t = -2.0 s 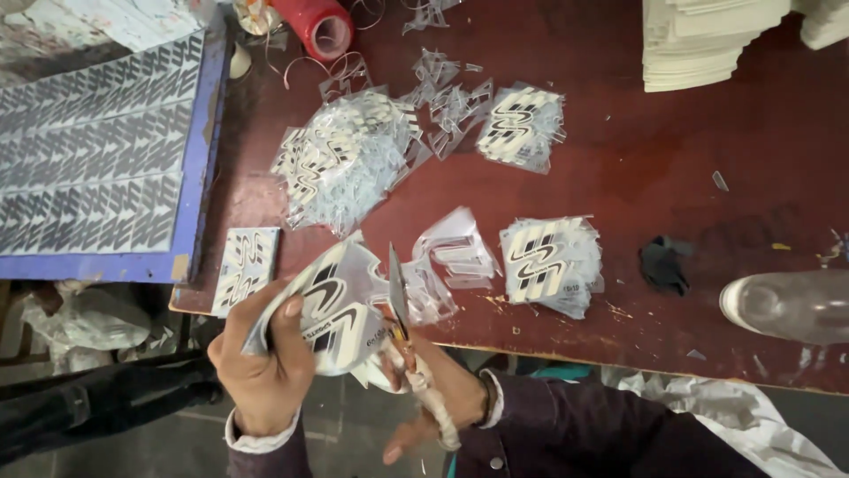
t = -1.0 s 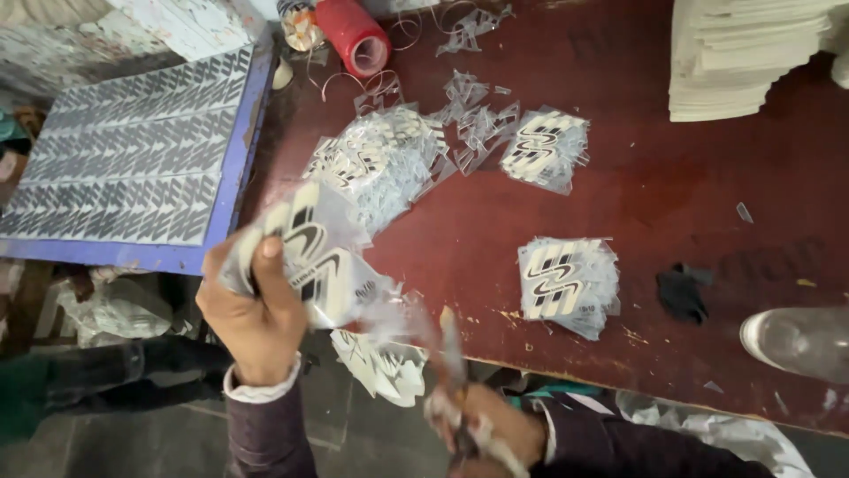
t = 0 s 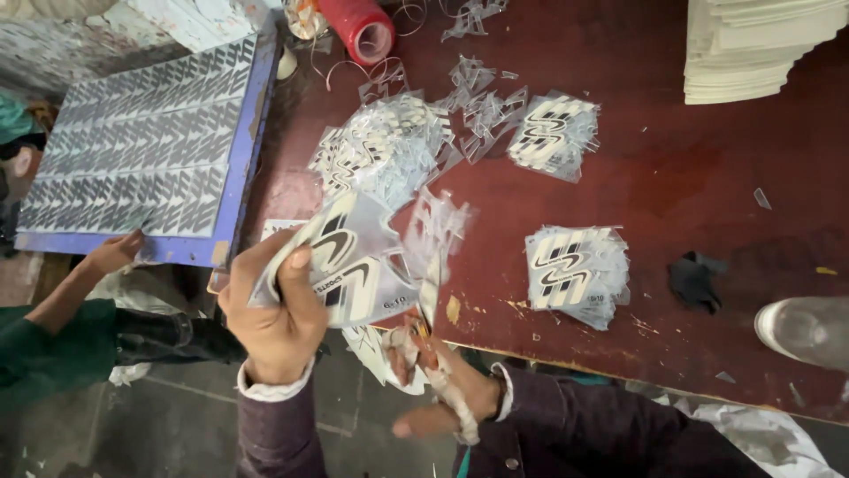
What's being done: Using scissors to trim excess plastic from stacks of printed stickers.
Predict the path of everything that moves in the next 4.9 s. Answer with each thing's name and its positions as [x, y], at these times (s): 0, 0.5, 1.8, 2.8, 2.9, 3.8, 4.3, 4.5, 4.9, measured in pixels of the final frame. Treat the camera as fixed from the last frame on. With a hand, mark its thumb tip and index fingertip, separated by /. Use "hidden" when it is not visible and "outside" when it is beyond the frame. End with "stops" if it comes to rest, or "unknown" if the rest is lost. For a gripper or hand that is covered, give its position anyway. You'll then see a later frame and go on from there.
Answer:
scissors with cloth-wrapped handles: [424, 339] [443, 285] [581, 331] [534, 288] [537, 291] hidden hidden hidden hidden
stack of striped stickers: [338, 266] [299, 230] [562, 236] stops
large heap of untrimmed stickers: [382, 149] [382, 149] [382, 149] [375, 152] [373, 152] [366, 165] [373, 172] [373, 181] [381, 186]
pile of clear plastic scraps: [483, 106] [483, 106] [483, 106] [483, 106] [483, 106] [483, 106] [406, 66] [387, 52] [221, 158]
bunch of clear plastic offcuts: [438, 228] [438, 228] [469, 263] hidden hidden hidden hidden hidden hidden
left hand: [290, 245]/[281, 235] [276, 216]/[265, 214] [470, 270]/[462, 257] [362, 165]/[334, 146] [361, 167]/[337, 142] [374, 187]/[345, 154] [392, 198]/[354, 173] [394, 203]/[353, 179] [397, 204]/[355, 177]
right hand: [401, 414]/[398, 372] [430, 363]/[443, 351] [550, 381]/[562, 369] [533, 318]/[562, 310] [547, 318]/[564, 306] [380, 159]/[393, 135] [438, 126]/[451, 93] [460, 104]/[479, 75] [380, 163]/[383, 134]

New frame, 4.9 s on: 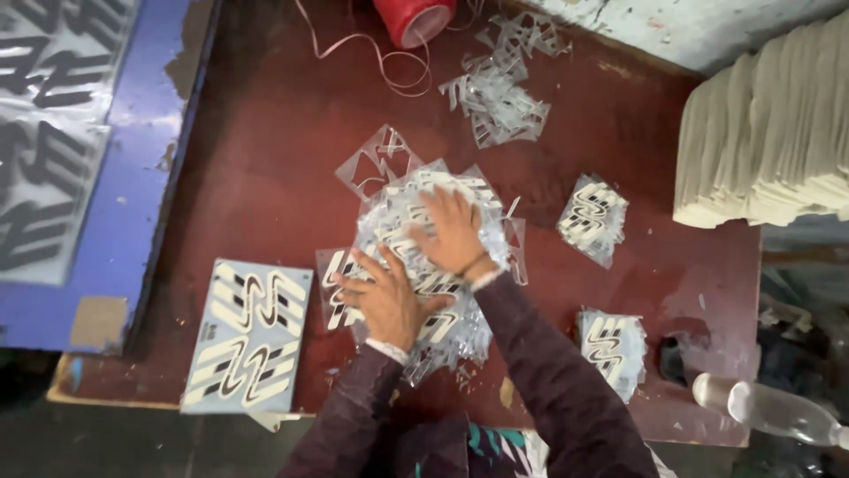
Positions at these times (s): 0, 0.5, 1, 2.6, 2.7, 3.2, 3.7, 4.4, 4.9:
stack of striped stickers: hidden hidden hidden [283, 464] outside outside outside outside [303, 441]
large heap of untrimmed stickers: [424, 266] [415, 312] outside stops
clear plastic cutout frame: [378, 162] [393, 112] hidden hidden hidden hidden hidden hidden hidden
left hand: [451, 299]/[376, 240] [454, 303]/[375, 247] [389, 354]/[364, 330] [237, 470]/[253, 448] outside outside outside outside outside/[273, 434]
right hand: [409, 223]/[419, 185] [437, 119]/[442, 113] [508, 349]/[502, 348] outside outside/[312, 467] [416, 354]/[398, 343] outside outside [344, 377]/[338, 368]

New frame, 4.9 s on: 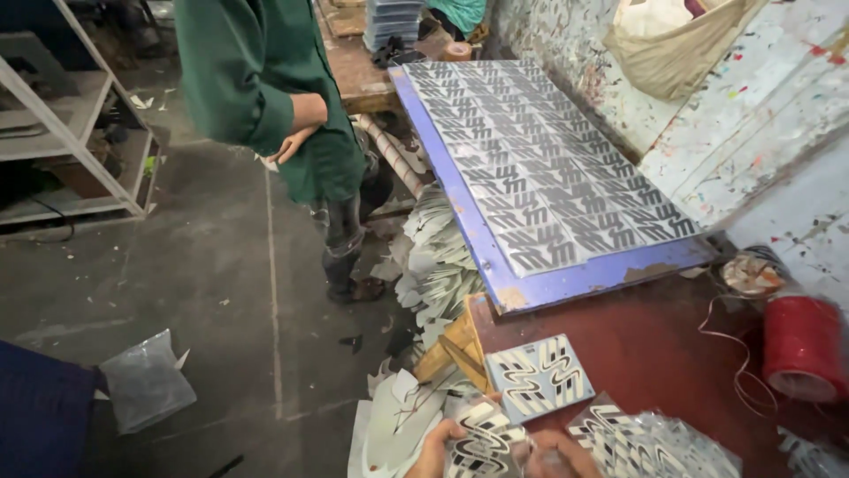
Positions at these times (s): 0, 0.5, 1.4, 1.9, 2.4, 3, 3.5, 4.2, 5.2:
stack of striped stickers: [484, 441] [492, 456] outside outside outside outside outside outside outside
left hand: [463, 429]/[493, 410] [469, 433]/[480, 442] [519, 437]/[564, 452] [511, 418]/[566, 451] [503, 419]/[566, 460] [505, 428]/[563, 469] [523, 455]/[568, 469] outside outside

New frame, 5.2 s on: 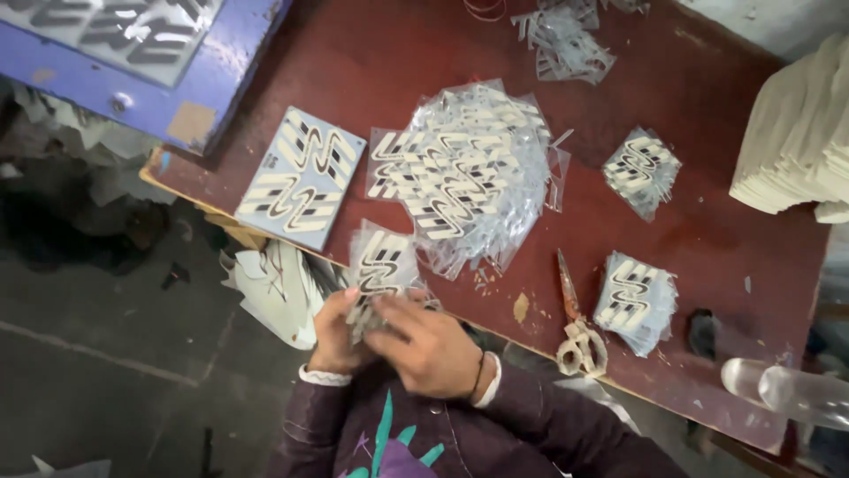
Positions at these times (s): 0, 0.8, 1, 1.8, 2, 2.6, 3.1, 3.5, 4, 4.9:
scissors with cloth-wrapped handles: [574, 319] [574, 319] [574, 319] [574, 319] [574, 319] [574, 319] [581, 334] [566, 346] [586, 361] [653, 336]
stack of striped stickers: [382, 276] [359, 289] [363, 293] [356, 307] [375, 324] [438, 283] [489, 274] [509, 271] [653, 272] [705, 310]
left hand: [352, 297]/[395, 279] [326, 298]/[372, 275] [341, 293]/[373, 272] [309, 308]/[356, 286] [335, 321]/[376, 295] [412, 314]/[423, 304] [473, 272]/[473, 265] [474, 267]/[481, 255] [570, 251]/[588, 223] [632, 296]/[631, 282]
right hand: [411, 331]/[394, 308] [403, 294]/[395, 245] [386, 329]/[367, 291] [416, 268]/[403, 233] [393, 279]/[378, 257] [453, 292]/[474, 288] [584, 377]/[601, 362] [568, 384]/[556, 384] [624, 393]/[558, 390] [652, 388]/[611, 383]

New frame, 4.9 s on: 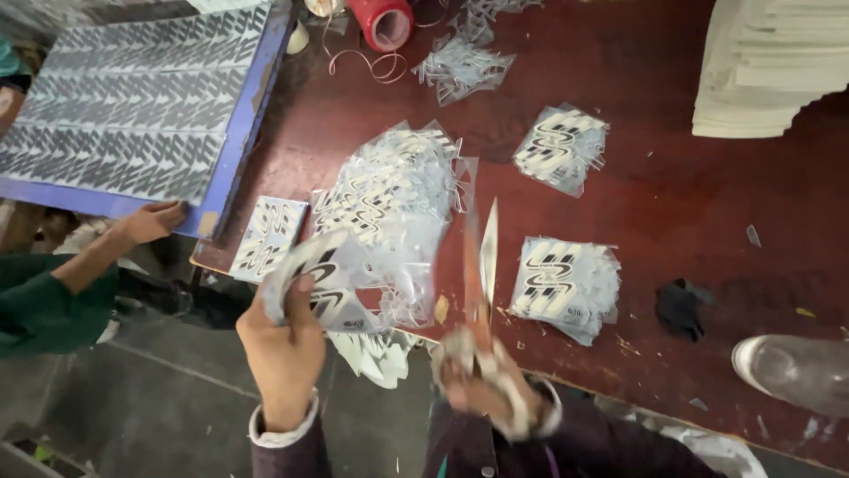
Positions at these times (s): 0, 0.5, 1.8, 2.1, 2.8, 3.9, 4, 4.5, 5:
scissors with cloth-wrapped handles: [480, 325] [434, 365] [412, 342] [424, 337] [698, 446] [455, 323] [436, 324] stops
stack of striped stickers: [322, 281] [384, 313] [344, 247] [341, 252] [586, 307] [548, 291] stops
bunch of clear plastic offcuts: hidden hidden hidden [397, 302] [397, 302] [304, 281] [314, 275] [340, 269] [400, 95]
thin clear plastic strip: hidden hidden hidden hidden hidden hidden hidden [542, 223] [470, 228]
left hand: [309, 283]/[312, 272] [340, 321]/[344, 292] [320, 249]/[316, 234] [319, 250]/[311, 235] [576, 297]/[546, 274] [281, 278]/[272, 273] [292, 272]/[284, 265] [319, 261]/[321, 249] [400, 119]/[396, 69]
right hand: [462, 380]/[435, 379] [415, 470]/[407, 398] [392, 403]/[400, 371] [407, 382]/[411, 376] [631, 470]/[630, 473] [493, 343]/[504, 317] [472, 294]/[476, 269] [501, 246]/[495, 241] [428, 219]/[419, 208]

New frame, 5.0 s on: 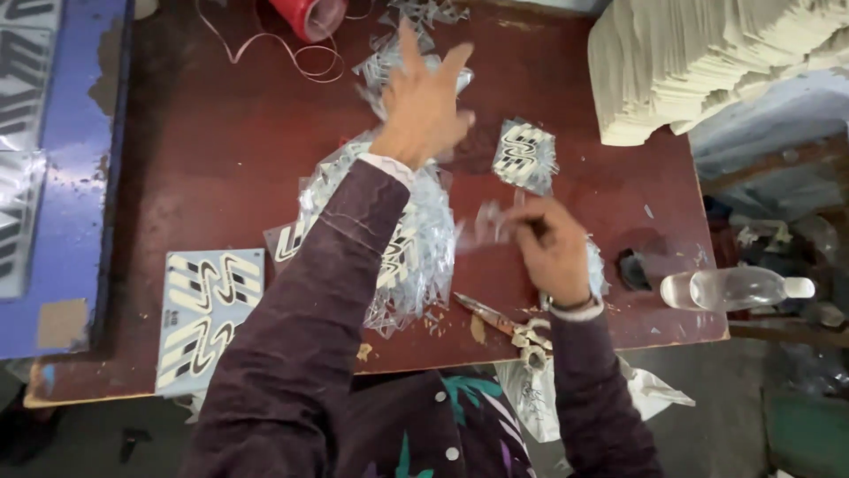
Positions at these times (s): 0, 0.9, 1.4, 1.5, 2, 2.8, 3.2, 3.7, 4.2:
stack of striped stickers: hidden hidden hidden hidden [424, 460] [378, 459] outside outside outside
thin clear plastic strip: [486, 226] [436, 136] stops
left hand: [468, 113]/[464, 49] [343, 347]/[335, 331] [376, 342]/[366, 330] [377, 345]/[368, 331] outside/[385, 410] [314, 473]/[346, 396] outside/[268, 404] outside/[273, 416] [229, 460]/[284, 402]
right hand: [520, 227]/[515, 217] [363, 306]/[356, 236] [431, 322]/[419, 293] [442, 310]/[431, 288] [429, 310]/[401, 285] [400, 329]/[388, 298] [420, 280]/[416, 274] [398, 287]/[395, 268] [397, 307]/[385, 287]

